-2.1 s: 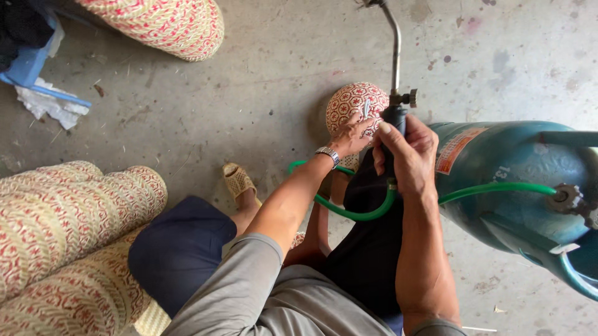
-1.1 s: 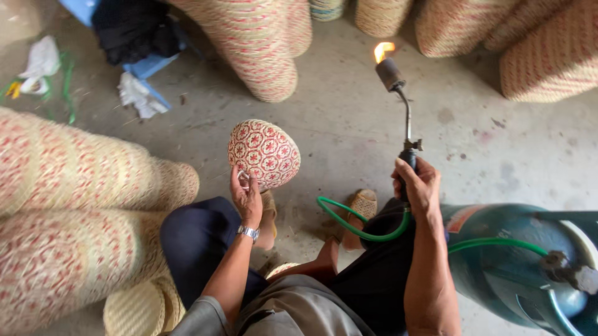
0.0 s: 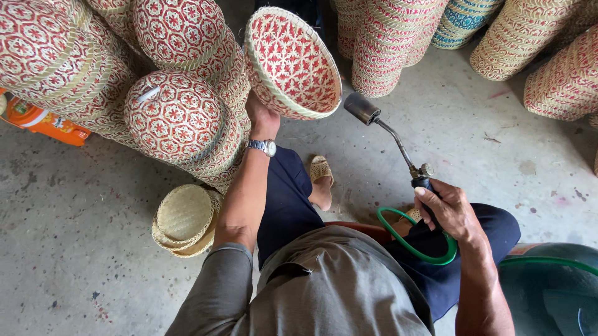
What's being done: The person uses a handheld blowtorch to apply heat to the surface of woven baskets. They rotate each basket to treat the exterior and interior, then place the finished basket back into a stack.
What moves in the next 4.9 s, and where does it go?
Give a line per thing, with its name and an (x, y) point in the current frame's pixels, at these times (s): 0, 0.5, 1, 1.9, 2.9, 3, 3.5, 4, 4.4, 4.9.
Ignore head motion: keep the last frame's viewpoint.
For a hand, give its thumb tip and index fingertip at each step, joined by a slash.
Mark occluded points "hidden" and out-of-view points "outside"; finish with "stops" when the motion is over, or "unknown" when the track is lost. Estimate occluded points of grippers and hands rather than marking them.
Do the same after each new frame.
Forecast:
red-patterned woven dome basket with white loop: (292, 63) (309, 83) (314, 97) (309, 109) (304, 91) (304, 89) (305, 72) (297, 67) (306, 71) (323, 87)
handheld blowtorch with green hose: (411, 166) (422, 151) (426, 143) (436, 139) (433, 152) (430, 164) (424, 157) (425, 174) (429, 154) (403, 167)
left hand: (253, 85)/(262, 76) (275, 86)/(283, 75) (274, 82)/(283, 79) (281, 80)/(282, 90) (270, 76)/(275, 83) (270, 76)/(275, 87) (268, 79)/(276, 80) (255, 71)/(261, 65) (272, 77)/(275, 65) (282, 88)/(293, 81)
right hand: (418, 190)/(419, 205) (427, 173)/(426, 190) (432, 166)/(431, 184) (444, 165)/(447, 183) (442, 185)/(449, 200) (442, 187)/(448, 202) (436, 183)/(439, 199) (438, 195)/(440, 212) (437, 179)/(441, 196) (417, 183)/(427, 197)

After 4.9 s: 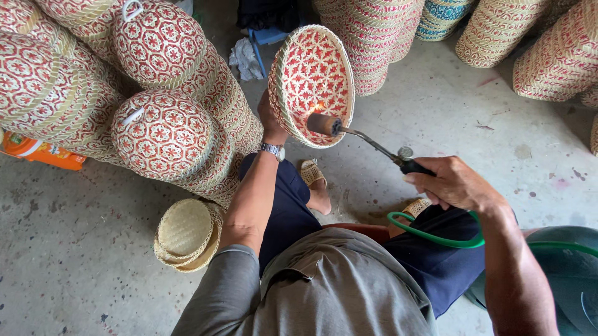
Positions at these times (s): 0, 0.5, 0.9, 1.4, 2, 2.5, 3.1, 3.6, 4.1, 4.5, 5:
red-patterned woven dome basket with white loop: (312, 86) (347, 126) (374, 154) (361, 134) (336, 119) (337, 105) (333, 94) (324, 98) (328, 109) (309, 105) (313, 105)
handheld blowtorch with green hose: (392, 157) (422, 129) (439, 117) (418, 137) (395, 148) (395, 150) (389, 151) (411, 150) (419, 153) (426, 160) (425, 162)
left hand: (272, 90)/(281, 82) (328, 145)/(330, 134) (310, 138)/(329, 134) (324, 153)/(329, 146) (311, 147)/(303, 128) (314, 140)/(307, 126) (312, 133)/(301, 119) (303, 132)/(295, 118) (292, 123)/(291, 117) (269, 88)/(266, 81) (289, 73)/(293, 59)
right hand: (407, 171)/(418, 184) (401, 154)/(412, 161) (421, 148)/(434, 153) (417, 163)/(415, 174) (403, 170)/(405, 186) (398, 173)/(403, 184) (394, 175)/(401, 181) (415, 172)/(417, 183) (423, 174)/(423, 190) (437, 180)/(433, 196) (438, 185)/(434, 202)

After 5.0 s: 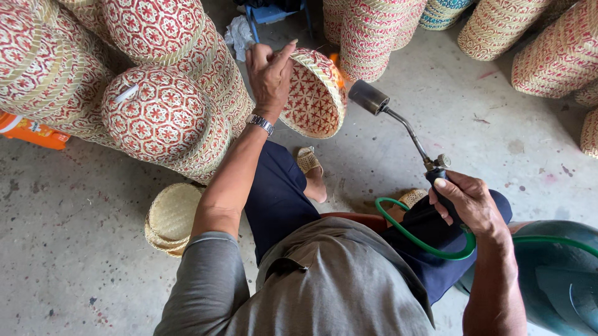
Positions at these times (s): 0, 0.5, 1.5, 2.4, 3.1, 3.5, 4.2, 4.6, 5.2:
red-patterned woven dome basket with white loop: (311, 93) (304, 92) (308, 106) (292, 87) (305, 78) (304, 75) (307, 82) (303, 83) (313, 87)
handheld blowtorch with green hose: (424, 157) (409, 157) (421, 139) (421, 150) (412, 155) (414, 151) (410, 137) (388, 156) (441, 131)
left hand: (288, 59)/(292, 43) (313, 77)/(301, 55) (283, 93)/(285, 91) (237, 83)/(246, 80) (258, 95)/(268, 84) (262, 96)/(270, 86) (274, 91)/(280, 89) (273, 91)/(277, 85) (275, 84)/(280, 81)
right hand: (436, 181)/(432, 198) (418, 176)/(417, 195) (431, 160)/(432, 181) (437, 167)/(435, 185) (428, 175)/(425, 192) (421, 172)/(416, 188) (419, 158)/(420, 176) (404, 172)/(409, 190) (451, 147)/(443, 158)

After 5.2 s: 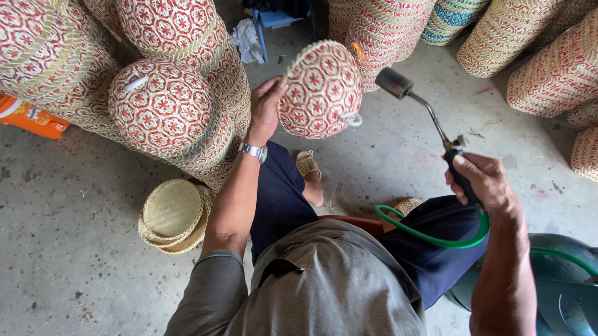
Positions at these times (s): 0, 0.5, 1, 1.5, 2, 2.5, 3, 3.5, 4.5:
red-patterned woven dome basket with white loop: (320, 90) (320, 98) (310, 84) (301, 74) (144, 73) (149, 85) (147, 84) (126, 101) (126, 101)
handheld blowtorch with green hose: (445, 140) (434, 133) (417, 149) (429, 162) (442, 145) (438, 148) (451, 149) (454, 147) (401, 164)
left hand: (282, 84)/(287, 81) (279, 88)/(287, 86) (278, 94)/(284, 88) (261, 84)/(263, 76) (93, 112)/(86, 93) (133, 90)/(69, 88) (151, 79)/(88, 58) (168, 95)/(97, 81) (382, 187)/(388, 184)
right hand: (454, 157)/(445, 167) (447, 154)/(446, 173) (428, 166)/(425, 182) (440, 177)/(438, 194) (444, 163)/(439, 176) (441, 166)/(435, 177) (451, 169)/(447, 180) (447, 161)/(445, 167) (383, 188)/(382, 186)

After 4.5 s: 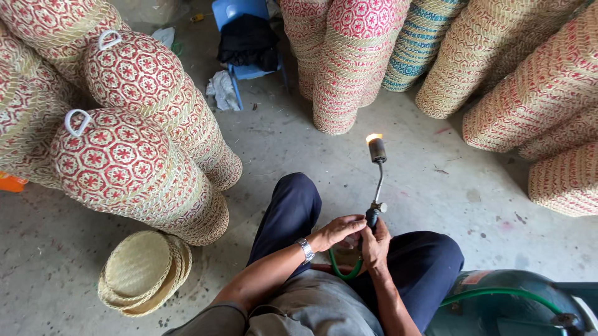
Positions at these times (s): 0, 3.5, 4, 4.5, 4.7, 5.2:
handheld blowtorch with green hose: (377, 200) (334, 169) (327, 172) (325, 169) (326, 170) (332, 176)
left hand: (361, 222)/(367, 219) (337, 190)/(334, 194) (329, 193)/(328, 193) (329, 192)/(329, 192) (329, 195)/(329, 194) (335, 197)/(334, 199)
right hand: (363, 223)/(362, 221) (532, 240)/(567, 242) outside outside outside outside

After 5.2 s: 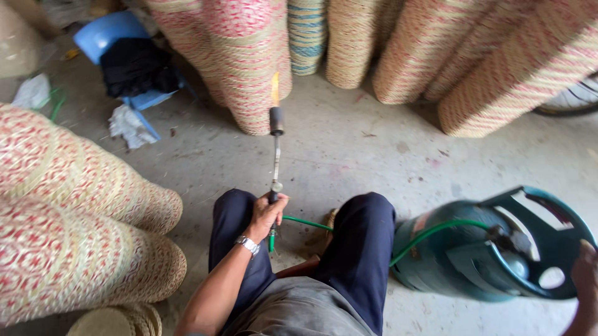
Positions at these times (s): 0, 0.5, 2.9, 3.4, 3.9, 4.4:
handheld blowtorch with green hose: (276, 179) (305, 183) (364, 169) (368, 164) (363, 157) (364, 159)
left hand: (285, 199)/(286, 201) (303, 202)/(303, 205) unknown
right hand: (584, 237)/(585, 249) (550, 236)/(548, 230) (355, 183)/(355, 187) (359, 176)/(359, 180) (355, 173)/(354, 178) (356, 176)/(357, 181)

